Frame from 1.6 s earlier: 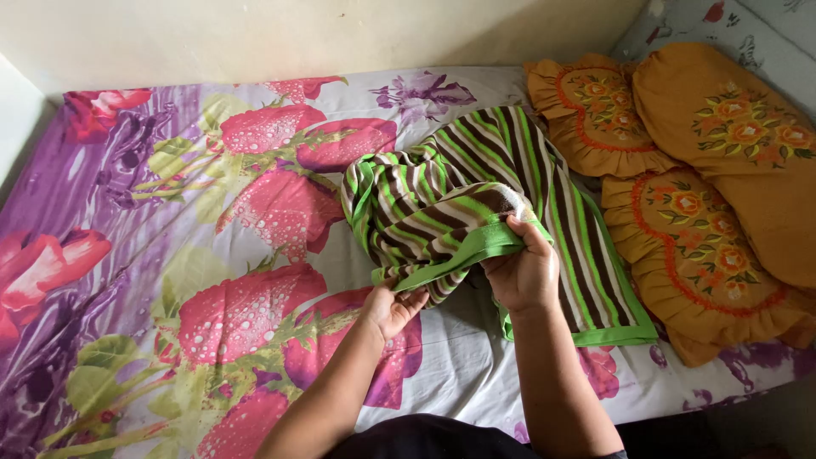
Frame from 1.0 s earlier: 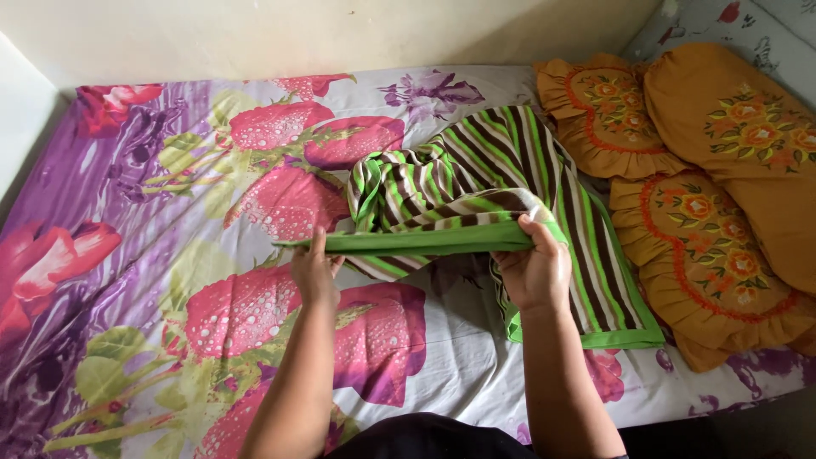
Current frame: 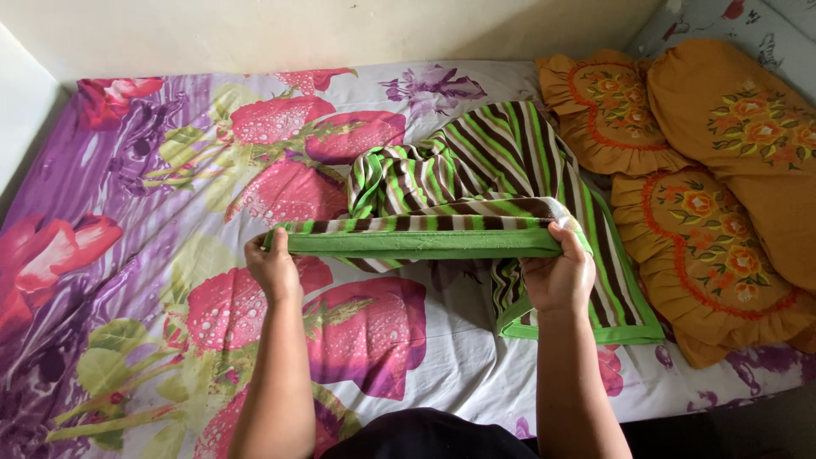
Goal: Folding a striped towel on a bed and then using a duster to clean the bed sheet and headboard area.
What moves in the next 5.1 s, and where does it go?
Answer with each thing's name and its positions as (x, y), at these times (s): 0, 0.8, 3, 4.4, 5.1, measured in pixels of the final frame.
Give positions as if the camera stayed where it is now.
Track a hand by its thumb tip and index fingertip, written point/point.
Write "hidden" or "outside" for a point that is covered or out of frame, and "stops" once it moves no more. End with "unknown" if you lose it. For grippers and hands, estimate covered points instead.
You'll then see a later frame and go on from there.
green, brown and white striped towel: (485, 201) (465, 229) (132, 129) (313, 249) (318, 244)
left hand: (279, 228)/(274, 233) (341, 278)/(364, 279) outside (192, 312)/(218, 303) (184, 305)/(199, 301)
right hand: (556, 227)/(548, 219) (391, 284)/(378, 280) (553, 73)/(526, 57) (344, 335)/(369, 314) (262, 383)/(265, 377)

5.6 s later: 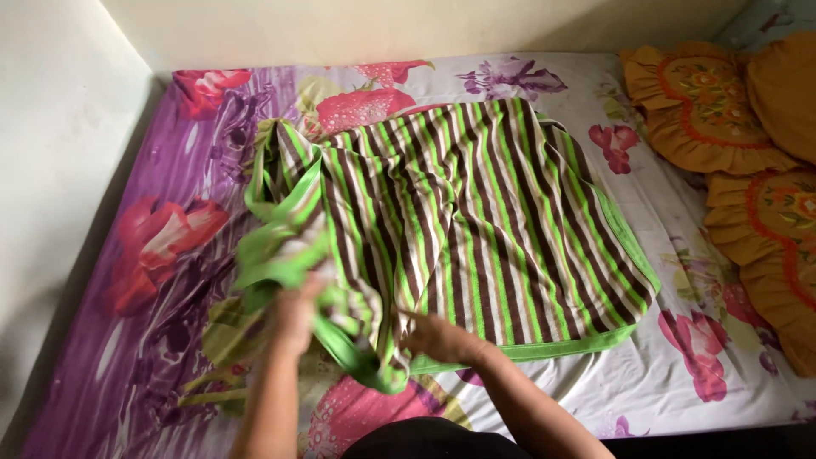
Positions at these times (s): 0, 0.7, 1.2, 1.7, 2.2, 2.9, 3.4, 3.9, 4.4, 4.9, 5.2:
green, brown and white striped towel: (440, 229) (455, 226) (470, 235) (503, 247) (517, 256) (494, 246) (498, 249) (481, 245) (461, 250) (468, 248) (461, 247)
left hand: (312, 277)/(311, 268) (399, 303)/(423, 298) (308, 254)/(316, 243) (347, 277)/(352, 283) (374, 284)/(378, 286) (239, 219)/(236, 213) (226, 247)/(230, 239) (367, 274)/(374, 302) (363, 284)/(312, 280) (356, 251)/(327, 235) (362, 254)/(343, 247)
right hand: (400, 342)/(395, 305) (429, 288)/(421, 275) (570, 339)/(541, 320) (694, 327)/(668, 307) (744, 308)/(721, 289) (771, 284)/(751, 262) (770, 251)/(751, 234) (558, 243)/(542, 243) (526, 327)/(547, 326) (551, 313)/(551, 312) (524, 280)/(526, 277)

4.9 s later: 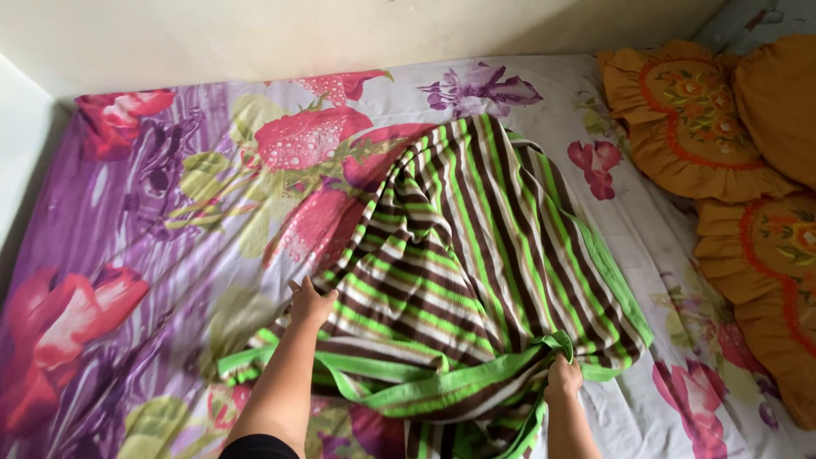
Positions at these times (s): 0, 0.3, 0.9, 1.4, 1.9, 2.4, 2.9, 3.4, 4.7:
green, brown and white striped towel: (465, 280) (457, 278) (249, 154) (278, 211) (269, 245) (274, 323) (196, 397) (236, 335) (231, 367)
left hand: (338, 292)/(302, 274) (345, 292)/(322, 283) (70, 227)/(88, 217) (350, 296)/(379, 285) (364, 335)/(370, 319) (236, 353)/(243, 343) outside outside outside/(7, 444)
right hand: (561, 350)/(559, 346) (529, 314)/(531, 308) (423, 113)/(417, 104) (412, 329)/(397, 317) (410, 367)/(410, 363) outside outside (418, 424)/(430, 392) (341, 399)/(355, 375)

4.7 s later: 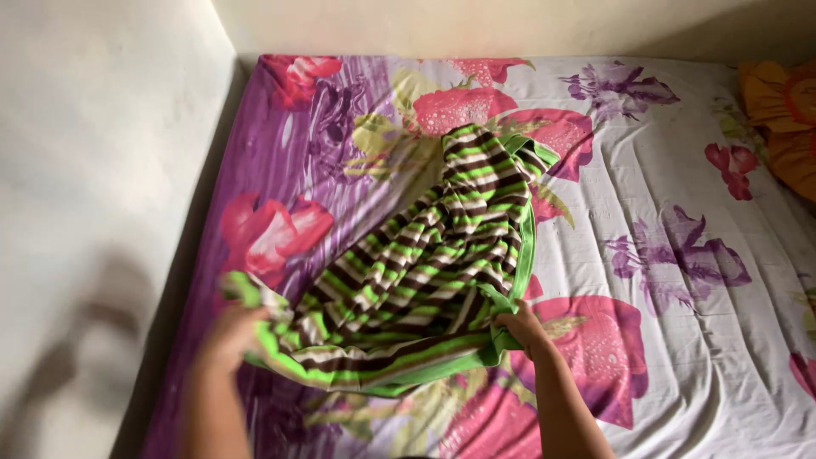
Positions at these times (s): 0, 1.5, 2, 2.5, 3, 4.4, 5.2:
green, brown and white striped towel: (414, 274) (368, 93) (362, 207) (343, 237) (352, 233) (354, 235) (357, 281)
left hand: (267, 305)/(259, 299) (163, 163)/(159, 150) (203, 347)/(191, 355) (132, 410)/(137, 424) (348, 346)/(338, 319) (375, 376)/(379, 362) (380, 446)/(377, 439)
right hand: (493, 318)/(500, 303) (616, 106)/(632, 87) (532, 310)/(532, 306) (530, 344)/(531, 343) (517, 346)/(526, 340) (517, 350)/(528, 347) (553, 428)/(559, 422)

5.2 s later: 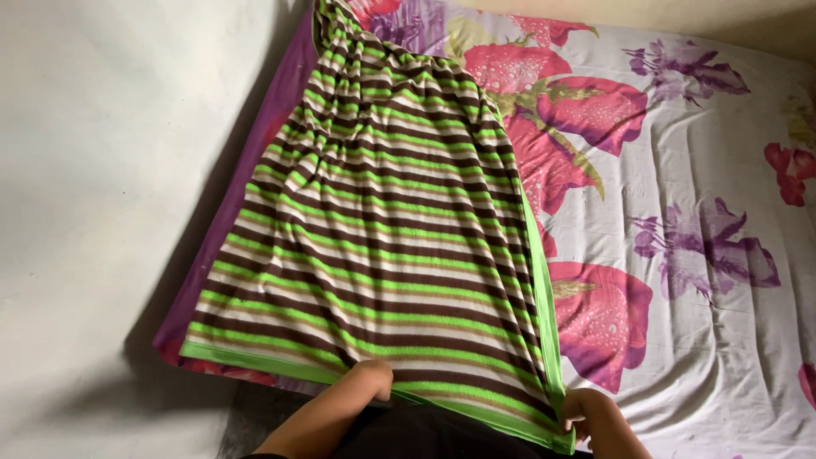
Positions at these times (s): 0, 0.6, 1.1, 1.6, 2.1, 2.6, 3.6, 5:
green, brown and white striped towel: (389, 236) (411, 215) (406, 207) (402, 210) (404, 200) (397, 201) (399, 200) (405, 168)
left hand: (382, 395)/(381, 387) (304, 243)/(295, 235) (278, 201)/(269, 197) (244, 202)/(242, 205) (259, 267)/(243, 260) (203, 297)/(200, 304) (366, 254)/(353, 218) (320, 144)/(282, 136)
right hand: (556, 421)/(564, 417) (398, 287)/(417, 256) (360, 283)/(382, 250) (364, 288)/(387, 257) (305, 348)/(307, 317) (298, 346)/(290, 340) (467, 260)/(475, 251) (524, 189)/(530, 197)

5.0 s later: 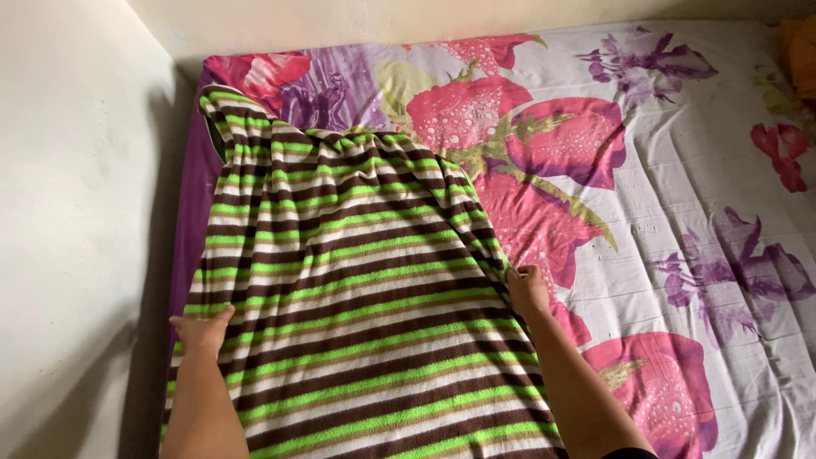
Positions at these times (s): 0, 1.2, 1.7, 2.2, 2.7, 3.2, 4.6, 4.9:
green, brown and white striped towel: (357, 293) (387, 341) (413, 451) (475, 222) (437, 351) (437, 360) (518, 396) outside
left hand: (230, 308)/(170, 317) (221, 390)/(248, 372) (64, 340)/(103, 328) unknown
right hand: (510, 270)/(518, 273) (552, 343)/(536, 335) (729, 264)/(713, 262) outside (714, 400)/(711, 385) (618, 386)/(629, 363) outside outside/(541, 437)

